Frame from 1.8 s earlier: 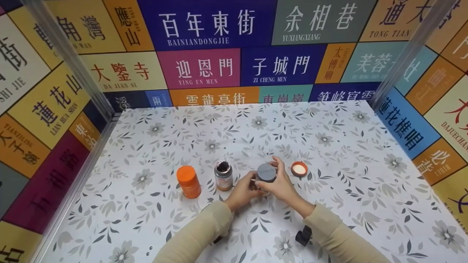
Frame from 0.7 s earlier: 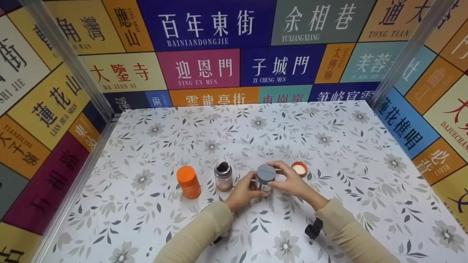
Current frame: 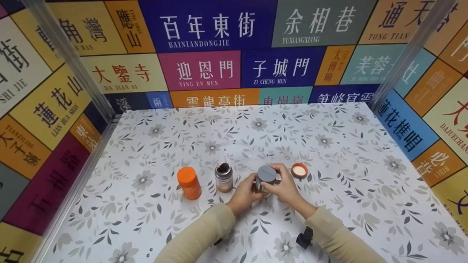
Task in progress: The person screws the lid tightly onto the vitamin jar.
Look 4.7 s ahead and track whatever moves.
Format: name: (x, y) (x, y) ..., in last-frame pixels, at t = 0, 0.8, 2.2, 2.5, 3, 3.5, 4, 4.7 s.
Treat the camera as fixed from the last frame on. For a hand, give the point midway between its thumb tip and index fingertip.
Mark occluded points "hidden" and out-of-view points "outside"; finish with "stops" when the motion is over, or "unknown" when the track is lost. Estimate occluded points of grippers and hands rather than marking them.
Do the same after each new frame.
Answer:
grey-lidded vitamin jar with yellow label: (265, 180) (266, 181) (268, 165) (268, 161) stops
left hand: (268, 182) (269, 181) (241, 197) (236, 197) (232, 197) (224, 183) (228, 173) (231, 173)
right hand: (270, 172) (271, 172) (272, 155) (273, 150) (276, 149) (299, 161) (305, 168) (303, 167)

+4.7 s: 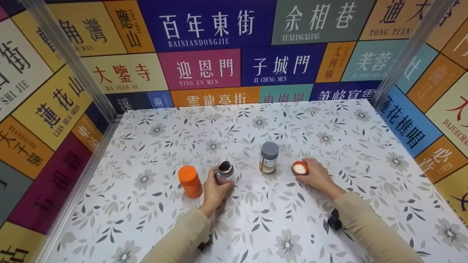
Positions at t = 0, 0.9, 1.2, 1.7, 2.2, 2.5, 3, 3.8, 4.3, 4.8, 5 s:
vitamin jar with white and orange label: (224, 174) (254, 185) (254, 185) (254, 186) stops
grey lid with red and white inside: (300, 168) (299, 169) (300, 169) (293, 170) (274, 179) (272, 179) (263, 178) (255, 180) stops
left hand: (232, 171) (260, 183) stops
right hand: (305, 164) (304, 165) (304, 165) (296, 168) (276, 178) (275, 177) (266, 174) (257, 177) (256, 177) (256, 175) (257, 173)

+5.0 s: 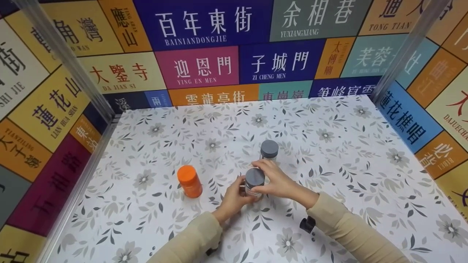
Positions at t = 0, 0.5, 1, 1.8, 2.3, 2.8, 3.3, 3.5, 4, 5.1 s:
right hand: (256, 172) (264, 173) (266, 172) (264, 171) (269, 171) (263, 169) (260, 173) (263, 172) (266, 173) (257, 175)

